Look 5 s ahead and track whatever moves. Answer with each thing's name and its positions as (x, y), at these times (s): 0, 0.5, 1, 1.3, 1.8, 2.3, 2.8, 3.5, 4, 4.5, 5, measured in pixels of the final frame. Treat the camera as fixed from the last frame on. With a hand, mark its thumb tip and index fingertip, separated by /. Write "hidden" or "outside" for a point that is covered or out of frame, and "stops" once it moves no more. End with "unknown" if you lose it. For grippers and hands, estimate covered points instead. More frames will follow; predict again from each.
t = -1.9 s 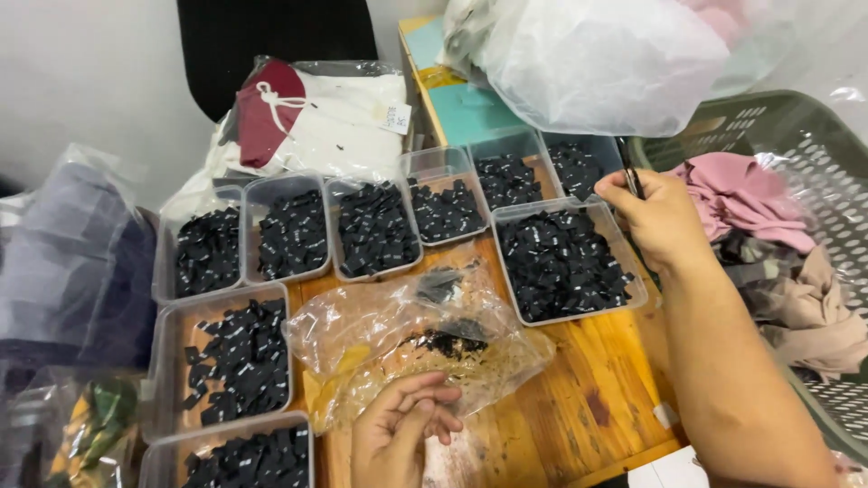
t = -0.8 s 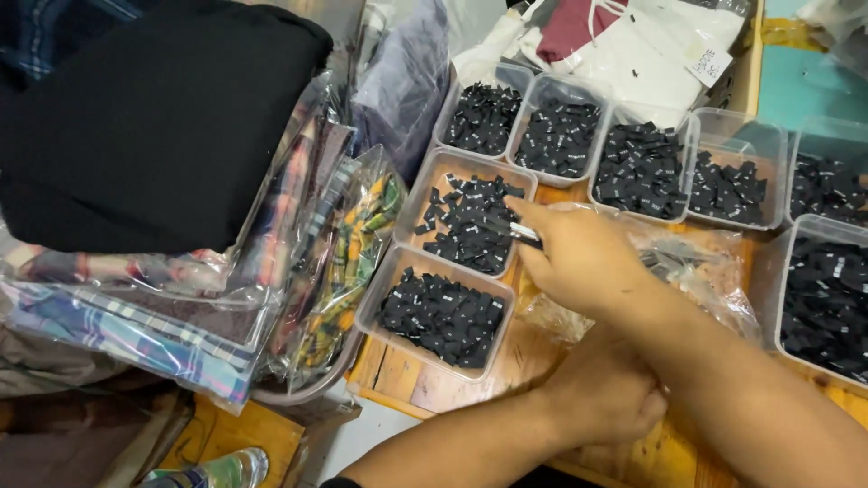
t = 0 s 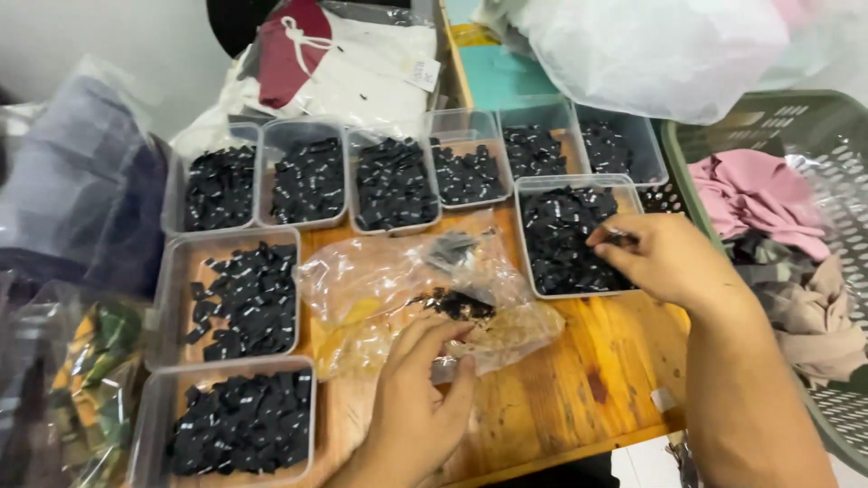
black thread snips: (620, 239) (589, 239) (611, 215) (532, 294) (512, 327) (506, 329) (474, 332) (459, 344) stops
small black fabric label: hidden hidden hidden (481, 325) (454, 330) (454, 334) (436, 330) (440, 337) stops
left hand: (463, 354)/(467, 324) (454, 344)/(462, 316) (454, 350)/(462, 324) (462, 356)/(455, 307) (443, 341)/(442, 332) (454, 348)/(454, 325) (434, 339)/(437, 325) (437, 345)/(440, 337) stops
right hand: (595, 253)/(588, 254) (580, 250)/(574, 242) (576, 248)/(578, 250) (495, 321)/(498, 324) (474, 338)/(467, 326) (470, 339)/(469, 340) (479, 343)/(474, 364) (466, 359)/(466, 365) (465, 360)/(462, 364) (465, 360)/(459, 364) (463, 359)/(471, 368)

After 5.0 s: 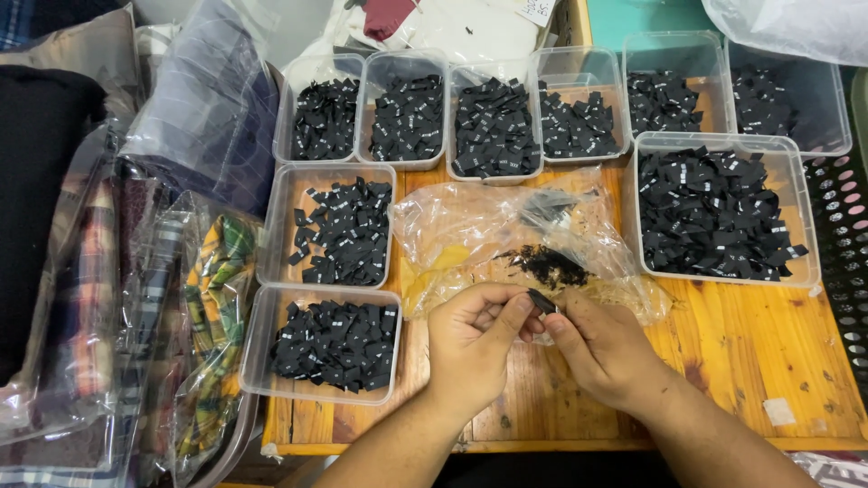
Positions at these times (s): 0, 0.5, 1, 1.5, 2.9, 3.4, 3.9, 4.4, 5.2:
black thread snips: (545, 306) (544, 306) (546, 306) (559, 290) (594, 298) (603, 296) (561, 301) (538, 317) (538, 313)
small black fabric label: (530, 294) (531, 296) (534, 295) (527, 289) (544, 307) (553, 304) (529, 299) stops
left hand: (528, 301)/(531, 298) (530, 308)/(532, 302) (529, 304)/(532, 303) (529, 301)/(531, 283) (540, 322)/(536, 263) (548, 321)/(546, 296) (524, 305)/(526, 301) stops
right hand: (552, 322)/(558, 333) (552, 323)/(553, 328) (552, 320)/(559, 333) (571, 304)/(566, 323) (564, 305)/(560, 301) (559, 307)/(558, 308) (568, 314)/(548, 331) (546, 331)/(548, 348) (546, 329)/(545, 340)

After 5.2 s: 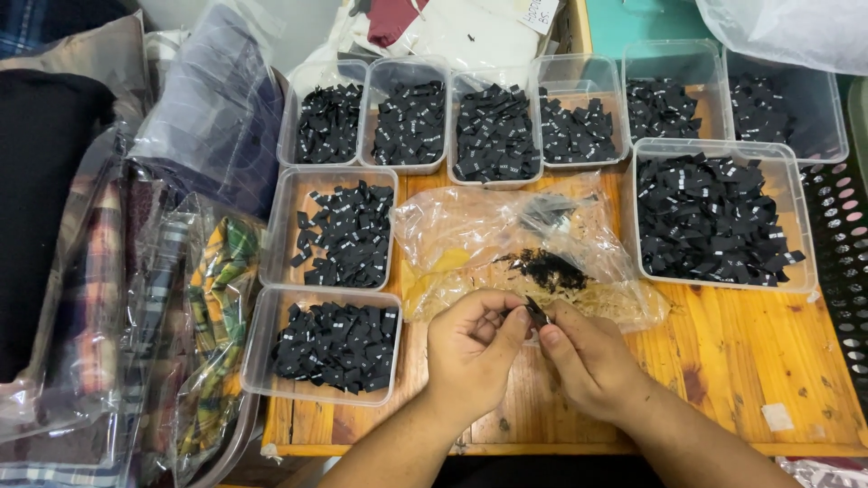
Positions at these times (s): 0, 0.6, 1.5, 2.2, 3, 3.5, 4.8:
black thread snips: (538, 316) (538, 314) (538, 314) (572, 298) (533, 313) (533, 311) (569, 303)
small black fabric label: (528, 306) (527, 305) (527, 303) (526, 290) (509, 296) (510, 294) (521, 293)
left hand: (524, 313)/(524, 307) (524, 313)/(525, 307) (523, 310)/(526, 308) (522, 303)/(526, 283) (510, 301)/(516, 297) (512, 301)/(516, 295) (499, 313)/(525, 284)
right hand: (547, 332)/(545, 343) (546, 329)/(546, 342) (546, 328)/(552, 346) (578, 308)/(553, 324) (540, 330)/(533, 328) (541, 329)/(535, 324) (576, 318)/(569, 296)

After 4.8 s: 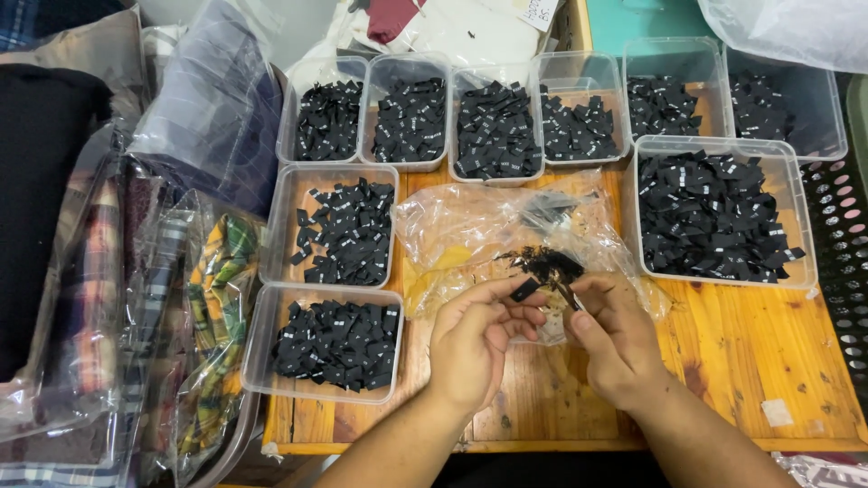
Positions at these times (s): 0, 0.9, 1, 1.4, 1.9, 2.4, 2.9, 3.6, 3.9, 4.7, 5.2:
black thread snips: (571, 298) (604, 301) (623, 298) (725, 244) (732, 240) (689, 222) (702, 218) (594, 370) (630, 303) (621, 301) (610, 302)
small black fabric label: hidden hidden hidden hidden hidden hidden hidden (564, 297) (546, 296) stops
left hand: (502, 309)/(528, 279) (418, 362)/(425, 347) (365, 356)/(374, 336) (334, 354)/(339, 314) (427, 358)/(430, 339) (527, 340)/(534, 313) (547, 340)/(555, 306) (564, 315)/(562, 294) (543, 305)/(544, 292) (545, 309)/(545, 296) (538, 305)/(530, 295)
right hand: (578, 314)/(572, 292) (601, 322)/(609, 280) (622, 314)/(631, 275) (701, 256)/(727, 230) (706, 248)/(690, 228) (680, 231)/(680, 217) (694, 226)/(690, 206) (586, 319)/(571, 297) (586, 311)/(580, 293) (575, 309)/(569, 290) (566, 315)/(562, 303)

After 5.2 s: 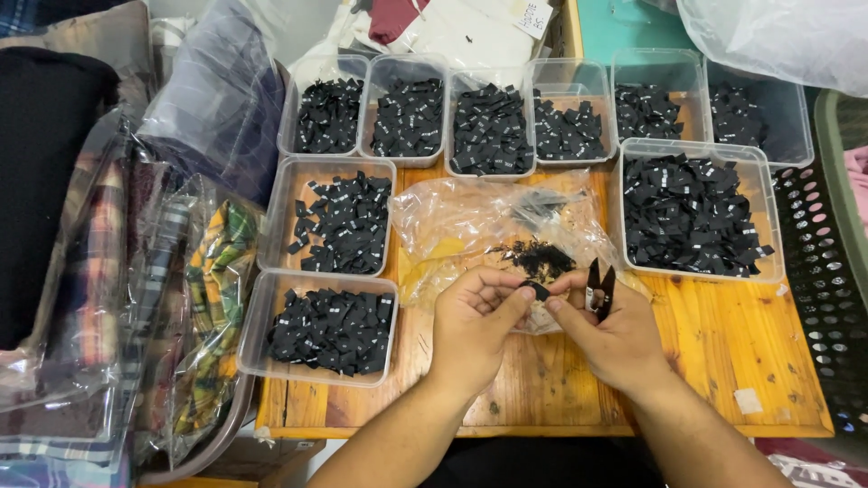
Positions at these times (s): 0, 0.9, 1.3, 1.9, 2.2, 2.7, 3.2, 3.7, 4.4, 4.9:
black thread snips: (599, 290) (600, 291) (599, 293) (594, 284) (559, 299) (547, 306) stops
small black fabric label: (537, 289) (546, 296) (548, 298) (547, 296) (524, 280) (514, 278) (518, 283) (521, 283) (527, 288) (528, 288)
left hand: (531, 291)/(525, 282) (544, 301)/(543, 289) (546, 301)/(545, 291) (540, 297)/(543, 289) (520, 286)/(522, 281) (514, 284)/(515, 282) (518, 290)/(520, 287) (520, 291)/(519, 288) (524, 293)/(525, 291) (526, 294)/(524, 288)
right hand: (558, 303)/(554, 291) (561, 305)/(555, 297) (559, 304)/(554, 301) (559, 295)/(551, 290) (570, 305)/(541, 307) (553, 321)/(551, 310) stops

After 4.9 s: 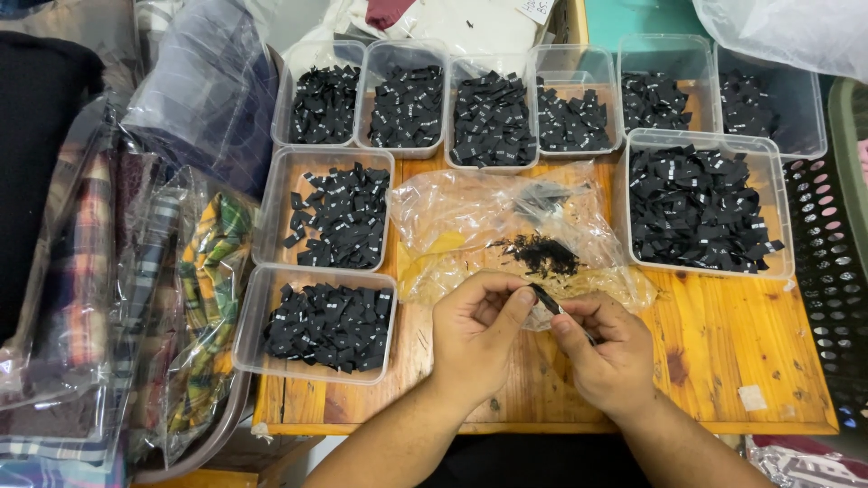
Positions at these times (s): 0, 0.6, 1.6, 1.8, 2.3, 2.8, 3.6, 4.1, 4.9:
black thread snips: (555, 308) (558, 308) (557, 309) (557, 309) (558, 311) (558, 312) (561, 312) (561, 311) (577, 289)
right hand: (558, 320)/(558, 311) (564, 321)/(561, 312) (559, 321)/(558, 311) (559, 320)/(559, 311) (558, 322)/(559, 313) (557, 324)/(560, 317) (558, 323)/(557, 313) (557, 321)/(559, 311) (592, 297)/(581, 285)

